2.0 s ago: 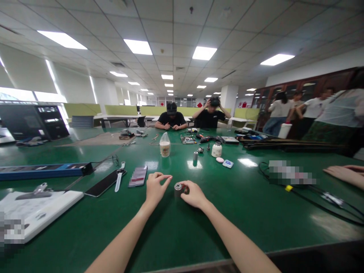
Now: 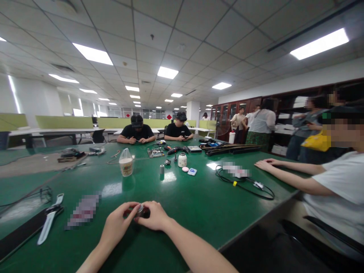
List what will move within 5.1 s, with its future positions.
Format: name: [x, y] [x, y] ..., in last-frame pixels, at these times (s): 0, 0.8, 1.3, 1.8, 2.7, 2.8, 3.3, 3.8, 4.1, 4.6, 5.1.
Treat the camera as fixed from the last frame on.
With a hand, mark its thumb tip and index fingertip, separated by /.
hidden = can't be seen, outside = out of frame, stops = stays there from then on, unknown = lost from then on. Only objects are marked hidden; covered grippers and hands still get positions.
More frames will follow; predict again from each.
small dark metal nut: hidden hidden hidden [149, 195] [149, 197] [139, 203] [135, 205] hidden hidden hidden [124, 210]
left hand: [139, 208]/[139, 206] [136, 207]/[138, 205] [131, 205]/[134, 203] [127, 204]/[132, 203] [130, 206]/[134, 204] [130, 206]/[134, 204] [131, 206]/[135, 205] [132, 206]/[136, 205] [135, 207]/[137, 205] [138, 207]/[139, 206] [123, 209]/[122, 210]
right hand: [135, 222]/[137, 212] [137, 210]/[136, 205] [137, 207]/[137, 208] [150, 196]/[150, 196] [149, 198]/[148, 198] [142, 202]/[140, 203] [137, 207]/[135, 208] [138, 206]/[136, 207] [139, 206]/[136, 207] [146, 209]/[140, 204] [146, 213]/[139, 207]

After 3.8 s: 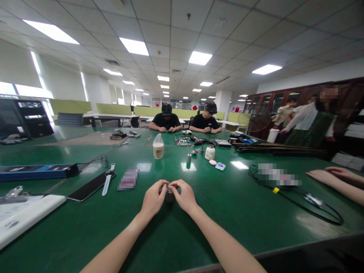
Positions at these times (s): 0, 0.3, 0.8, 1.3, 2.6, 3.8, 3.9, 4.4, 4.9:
small dark metal nut: hidden hidden hidden [158, 187] hidden [176, 187] stops
left hand: [166, 185]/[169, 185] [169, 187]/[170, 185] [171, 187]/[172, 187] [157, 186]/[156, 187] [170, 187]/[170, 187] [162, 184]/[163, 190] [161, 184]/[163, 190] [163, 183]/[164, 190] [160, 184]/[161, 192]
right hand: [171, 186]/[169, 187] [173, 187]/[169, 187] [177, 191]/[172, 185] [177, 194]/[172, 188] [172, 187]/[170, 186] [178, 186]/[177, 186] [178, 187]/[178, 187] [183, 182]/[183, 185] [177, 189]/[178, 189]

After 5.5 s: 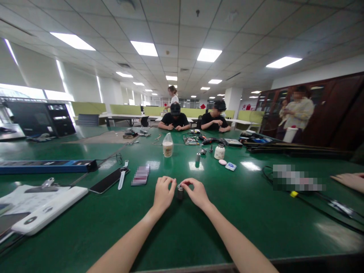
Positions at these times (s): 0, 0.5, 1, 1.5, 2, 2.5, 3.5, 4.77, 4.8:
small dark metal nut: [181, 184] [181, 184] [182, 184] [183, 184] [174, 181] [171, 186] hidden [189, 182] [189, 185]
left hand: [175, 181]/[176, 185] [176, 182]/[177, 186] [179, 184]/[180, 185] [182, 185]/[182, 185] [174, 180]/[173, 181] [171, 185]/[170, 185] [181, 185]/[183, 184] [171, 180]/[173, 176] [168, 189]/[170, 182]
right hand: [183, 185]/[181, 185] [181, 185]/[180, 185] [185, 183]/[182, 182] [193, 183]/[191, 191] [191, 184]/[193, 192] [190, 184]/[192, 192] [189, 185]/[186, 192] [190, 182]/[189, 181] [191, 182]/[190, 182]

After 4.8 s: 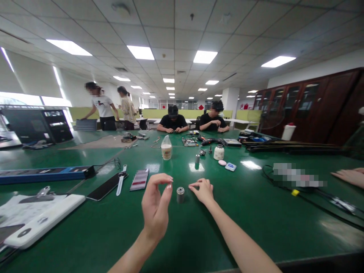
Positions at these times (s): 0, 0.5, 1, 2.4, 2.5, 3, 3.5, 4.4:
small dark metal nut: [189, 186] [189, 183] [186, 178] [177, 176] [176, 176] [169, 185] [175, 184] [186, 182]
right hand: [190, 184]/[189, 183] [191, 185]/[190, 185] [188, 180]/[185, 180] [184, 183]/[180, 185] [184, 183]/[180, 185] [184, 184]/[179, 186] [183, 184]/[180, 186] [187, 183]/[186, 182]

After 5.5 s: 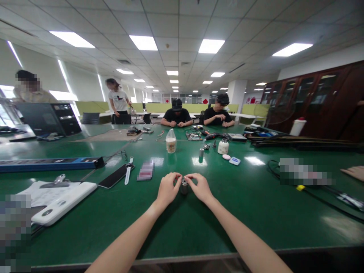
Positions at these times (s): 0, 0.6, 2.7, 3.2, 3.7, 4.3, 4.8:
small dark metal nut: [185, 177] hidden [170, 178] [170, 178] [170, 178] [178, 175] [186, 179]

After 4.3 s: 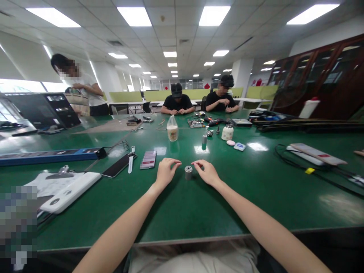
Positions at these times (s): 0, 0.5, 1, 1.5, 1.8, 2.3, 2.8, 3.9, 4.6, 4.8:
small dark metal nut: [181, 163] [190, 166] [190, 162] [190, 158] [195, 165] [193, 160] [187, 167] [177, 165] [180, 164] [188, 165]
left hand: [181, 164]/[181, 164] [189, 168]/[191, 167] [185, 166]/[188, 163] [183, 163]/[183, 165] [182, 164]/[182, 170] [179, 164]/[182, 170] [181, 162]/[183, 167] [176, 164]/[176, 165] [179, 164]/[179, 164] [187, 165]/[188, 165]
right hand: [195, 164]/[191, 165] [194, 167]/[190, 167] [190, 170]/[186, 166] [193, 160]/[191, 159] [198, 165]/[198, 164] [196, 161]/[193, 160] [189, 168]/[186, 166] [204, 162]/[207, 170] stops

